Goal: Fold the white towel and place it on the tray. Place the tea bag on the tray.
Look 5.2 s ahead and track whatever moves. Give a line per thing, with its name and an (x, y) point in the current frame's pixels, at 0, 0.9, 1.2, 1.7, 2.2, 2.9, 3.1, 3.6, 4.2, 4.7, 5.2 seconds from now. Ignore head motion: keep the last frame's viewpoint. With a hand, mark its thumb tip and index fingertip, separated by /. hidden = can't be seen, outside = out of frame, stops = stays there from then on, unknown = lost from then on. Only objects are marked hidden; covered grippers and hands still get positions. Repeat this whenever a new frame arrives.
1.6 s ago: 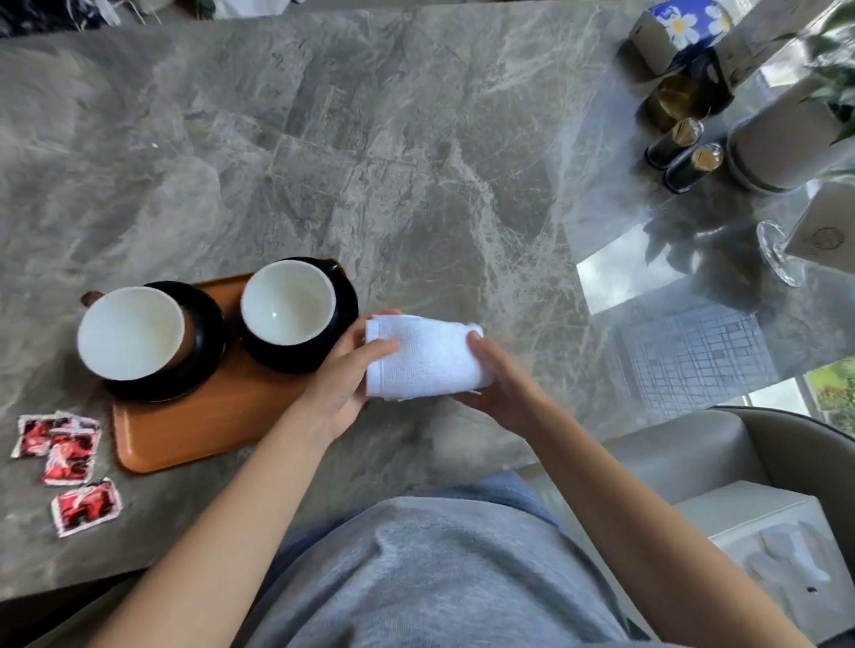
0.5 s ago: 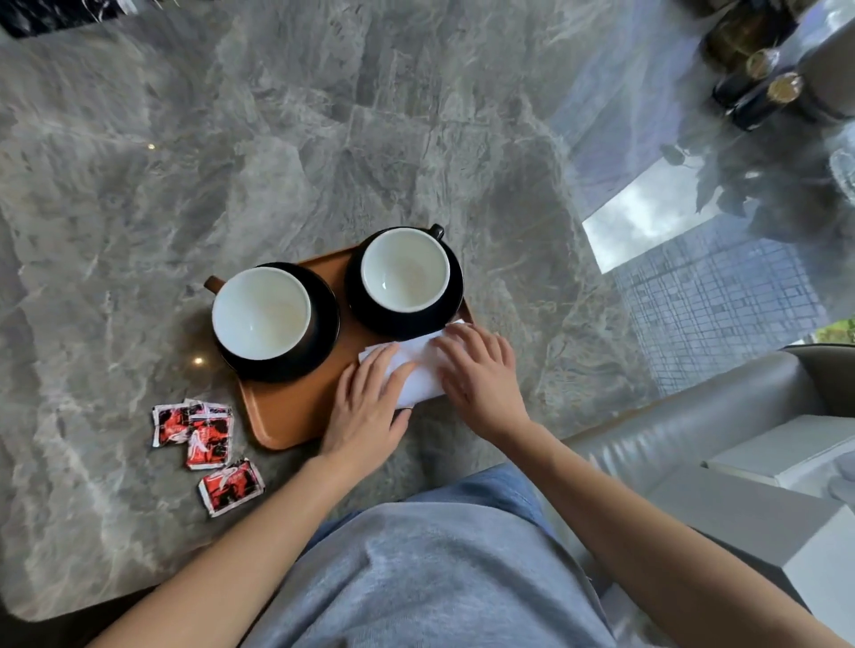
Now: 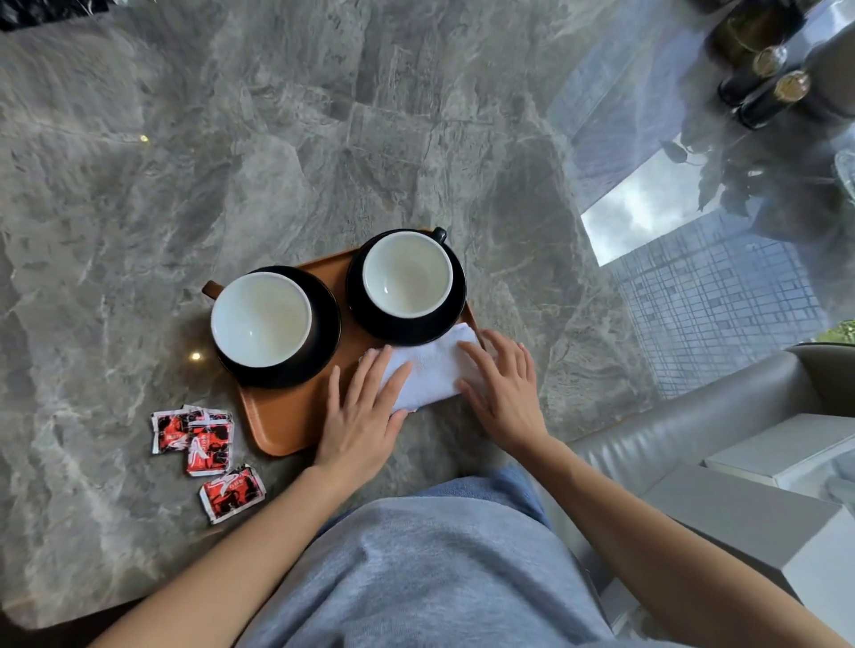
red and black tea bag: (232, 493) (232, 493) (232, 493) (236, 492) (240, 492) (188, 517) (192, 512) (193, 505) (173, 511) (178, 512) hidden
red and black tea bag: (210, 448) (210, 448) (210, 448) (210, 448) (210, 452) (201, 468) (168, 455) (189, 440) (182, 438) (185, 474) (187, 511)
red and black tea bag: (174, 430) (174, 430) (174, 430) (174, 430) (174, 430) (174, 430) (174, 430) (174, 430) (174, 430) (174, 430) (200, 439)
left hand: (398, 410)/(400, 364) (396, 407)/(384, 352) (397, 412)/(382, 356) (271, 473)/(232, 433) (244, 516)/(216, 485) (208, 509)/(206, 493) (194, 507)/(199, 481) (194, 502)/(197, 473) (184, 514)/(178, 482) (185, 496)/(197, 487) (195, 509)/(189, 485)
right hand: (462, 376)/(466, 343) (465, 366)/(478, 321) (469, 371)/(476, 324) (325, 438)/(287, 396) (212, 460)/(190, 421) (198, 467)/(184, 442) (169, 444)/(163, 446) (155, 459)/(151, 448) (170, 446)/(162, 436) (172, 510)/(167, 484) (221, 440)/(162, 413)

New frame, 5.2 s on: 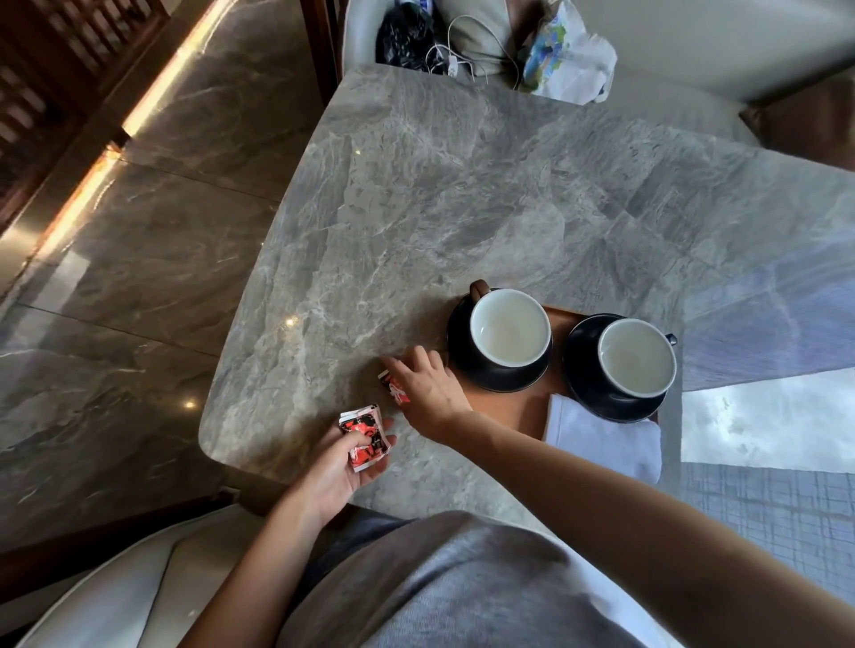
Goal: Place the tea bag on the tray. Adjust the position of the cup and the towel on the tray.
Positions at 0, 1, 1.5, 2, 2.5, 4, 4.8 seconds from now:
red and black tea bag: (395, 387) (414, 420) (473, 437) (475, 436) (468, 407) (474, 422) (468, 422)
left hand: (371, 439)/(379, 418) (410, 426)/(430, 421) (477, 424)/(501, 422) (475, 423)/(484, 415) (468, 409)/(459, 408) (465, 438)/(482, 394) (467, 364)/(456, 343)
right hand: (408, 398)/(384, 352) (411, 414)/(414, 394) (453, 471)/(469, 380) (464, 465)/(469, 378) (487, 412)/(482, 392) (515, 403)/(496, 425) (548, 343)/(542, 328)

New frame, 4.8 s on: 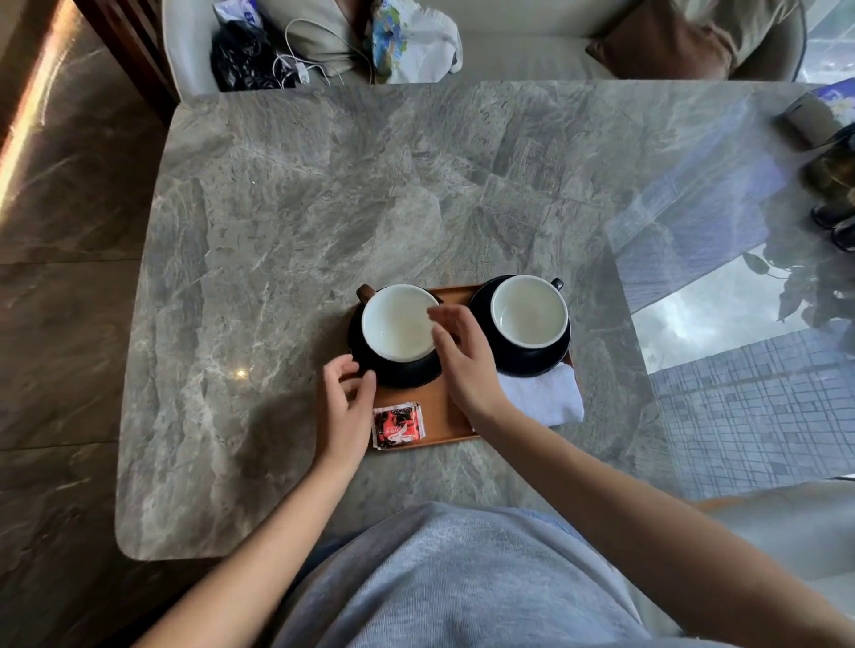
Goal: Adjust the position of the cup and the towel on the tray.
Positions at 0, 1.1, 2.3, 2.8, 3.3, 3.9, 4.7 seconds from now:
left hand: (371, 374)/(356, 356) (369, 326)/(380, 317) (397, 305)/(393, 274) (501, 304)/(510, 294) (508, 325)/(495, 309) (512, 325)/(496, 317) (490, 426)/(502, 403)
right hand: (434, 329)/(426, 316) (437, 314)/(422, 289) (515, 345)/(505, 350) (559, 320)/(563, 311) (561, 310)/(548, 292) (559, 298)/(545, 283) (565, 403)/(566, 389)

